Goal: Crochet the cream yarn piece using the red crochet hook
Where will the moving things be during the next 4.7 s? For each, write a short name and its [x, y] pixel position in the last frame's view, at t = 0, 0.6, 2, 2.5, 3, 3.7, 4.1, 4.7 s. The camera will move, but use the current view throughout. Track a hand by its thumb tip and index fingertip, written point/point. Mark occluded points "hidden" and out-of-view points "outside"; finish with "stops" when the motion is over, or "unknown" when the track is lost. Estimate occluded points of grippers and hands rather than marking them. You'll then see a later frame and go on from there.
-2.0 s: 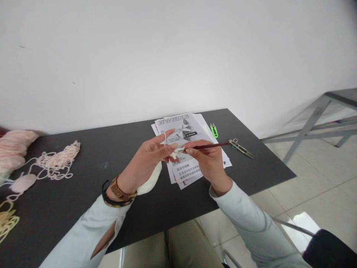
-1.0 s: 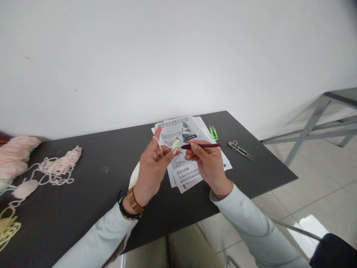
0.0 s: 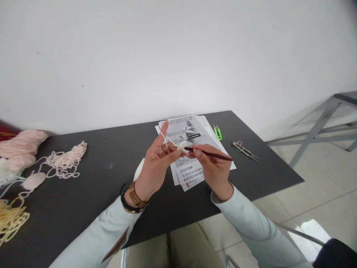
red crochet hook: [205, 153] [204, 166] [211, 152] [210, 153] [210, 151] [208, 154] [207, 152] [202, 147]
small cream crochet piece: [184, 147] [180, 148] [178, 157] [177, 161] [178, 155] [174, 166] [177, 169] [180, 153]
left hand: [182, 150]/[166, 123] [178, 151]/[169, 121] [173, 161]/[183, 132] [171, 164]/[187, 138] [179, 161]/[180, 128] [171, 167]/[189, 144] [174, 170]/[190, 143] [181, 157]/[182, 131]
right hand: [193, 153]/[194, 148] [192, 163]/[190, 157] [206, 153]/[205, 149] [206, 155]/[205, 152] [205, 152]/[204, 148] [204, 156]/[202, 154] [205, 150]/[200, 150] [198, 143]/[193, 144]

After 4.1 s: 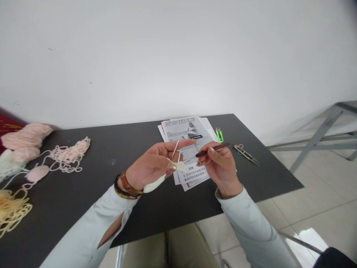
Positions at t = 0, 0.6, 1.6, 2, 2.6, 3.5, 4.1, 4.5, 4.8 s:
red crochet hook: [210, 151] [204, 147] [204, 147] [197, 171] [211, 151] [213, 151] [202, 149] [200, 150] [203, 148]
small cream crochet piece: [180, 166] [183, 151] [179, 150] [175, 149] [178, 152] [175, 160] [180, 151] [178, 151] [183, 152]
left hand: [177, 167]/[193, 142] [184, 156]/[185, 131] [187, 148]/[174, 127] [183, 149]/[178, 132] [182, 151]/[180, 128] [180, 162]/[189, 141] [187, 151]/[180, 129] [188, 151]/[178, 131] [186, 149]/[183, 135]
right hand: [208, 149]/[203, 149] [201, 142]/[196, 143] [197, 143]/[194, 141] [191, 166]/[183, 158] [206, 150]/[205, 146] [210, 150]/[208, 148] [196, 147]/[194, 144] [187, 150]/[188, 146] [190, 149]/[192, 145]

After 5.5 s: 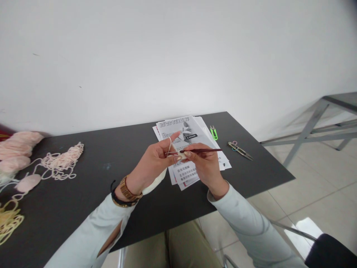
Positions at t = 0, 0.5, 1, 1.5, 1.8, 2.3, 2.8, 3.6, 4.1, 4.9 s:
red crochet hook: [198, 150] [198, 146] [200, 147] [197, 147] [199, 146] [200, 146] [196, 165] [202, 143] [209, 140] [209, 142]
left hand: [184, 157]/[182, 135] [183, 155]/[178, 132] [181, 151]/[179, 134] [182, 153]/[176, 131] [183, 154]/[176, 132] [182, 153]/[175, 135] [180, 152]/[167, 130] [184, 159]/[179, 136] [185, 161]/[179, 137] [185, 159]/[176, 134]
right hand: [185, 153]/[187, 149] [192, 143]/[188, 144] [191, 145]/[190, 143] [191, 145]/[188, 143] [193, 144]/[190, 142] [194, 143]/[191, 141] [185, 159]/[182, 153] [199, 140]/[195, 144] [206, 138]/[200, 144] [204, 140]/[199, 144]

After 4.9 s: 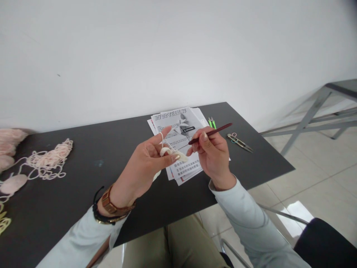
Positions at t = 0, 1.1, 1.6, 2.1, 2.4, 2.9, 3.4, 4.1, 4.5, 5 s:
red crochet hook: [208, 135] [217, 139] [212, 144] [214, 134] [202, 132] [192, 140] [197, 140] [199, 141] [198, 140] [197, 138]
small cream crochet piece: [176, 154] [175, 155] [173, 152] [175, 153] [176, 151] [172, 145] [179, 151] [184, 153] [183, 153] [185, 157]
left hand: [181, 155]/[171, 127] [182, 156]/[172, 127] [181, 153]/[167, 127] [182, 154]/[171, 128] [182, 152]/[170, 125] [175, 145]/[159, 121] [177, 151]/[170, 123] [179, 156]/[177, 123] [180, 157]/[175, 123] [181, 160]/[179, 127]
right hand: [203, 133]/[196, 138] [203, 140]/[196, 145] [191, 147]/[185, 149] [203, 132]/[198, 138] [198, 126]/[194, 135] [181, 139]/[180, 137] [188, 141]/[186, 141] [192, 142]/[190, 142] [192, 143]/[190, 142] [192, 137]/[187, 144]

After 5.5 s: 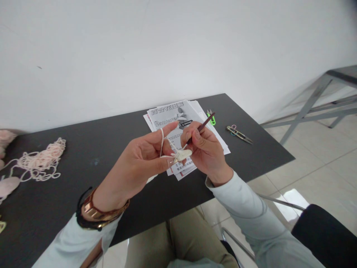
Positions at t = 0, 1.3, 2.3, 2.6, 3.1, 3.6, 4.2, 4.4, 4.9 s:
red crochet hook: [197, 131] [221, 134] [194, 177] [196, 160] [204, 154] [191, 181] [228, 141] [219, 117] [193, 123]
small cream crochet piece: [182, 155] [181, 155] [169, 146] [169, 138] [173, 136] [169, 138] [175, 140] [174, 142] [166, 135]
left hand: [179, 158]/[177, 124] [178, 157]/[177, 128] [165, 146]/[164, 131] [168, 139]/[154, 115] [169, 141]/[162, 116] [165, 140]/[164, 128] [171, 143]/[167, 150] [171, 147]/[165, 151] [168, 141]/[168, 136]
right hand: [193, 130]/[190, 138] [194, 141]/[193, 147] [176, 162]/[165, 160] [177, 154]/[173, 150] [183, 151]/[179, 149] [177, 163]/[164, 153] [189, 141]/[185, 142] [190, 122]/[188, 130] [180, 124]/[180, 125]

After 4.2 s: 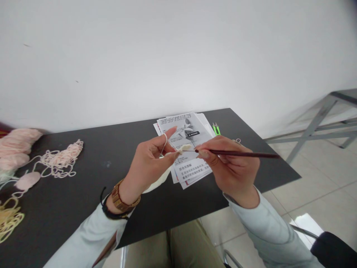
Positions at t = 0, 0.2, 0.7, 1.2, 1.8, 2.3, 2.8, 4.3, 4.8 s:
red crochet hook: [233, 153] [225, 133] [202, 136] [198, 139] [197, 143] [197, 143] [200, 144] [203, 142] [201, 144]
small cream crochet piece: [186, 150] [185, 151] [178, 144] [171, 147] [172, 145] [175, 148] [176, 151] stops
left hand: [182, 152]/[178, 157] [182, 155]/[177, 159] [179, 149]/[179, 145] [178, 148]/[170, 123] [178, 146]/[168, 125] [182, 149]/[179, 144] [179, 148]/[177, 136] [177, 149]/[179, 134] [179, 150]/[175, 129]
right hand: [200, 152]/[197, 152] [201, 135]/[199, 141] [191, 136]/[190, 136] [192, 135]/[188, 138] [187, 141]/[184, 138] [188, 141]/[185, 140] [182, 148]/[183, 144] [192, 142]/[190, 141] [189, 143]/[188, 141]

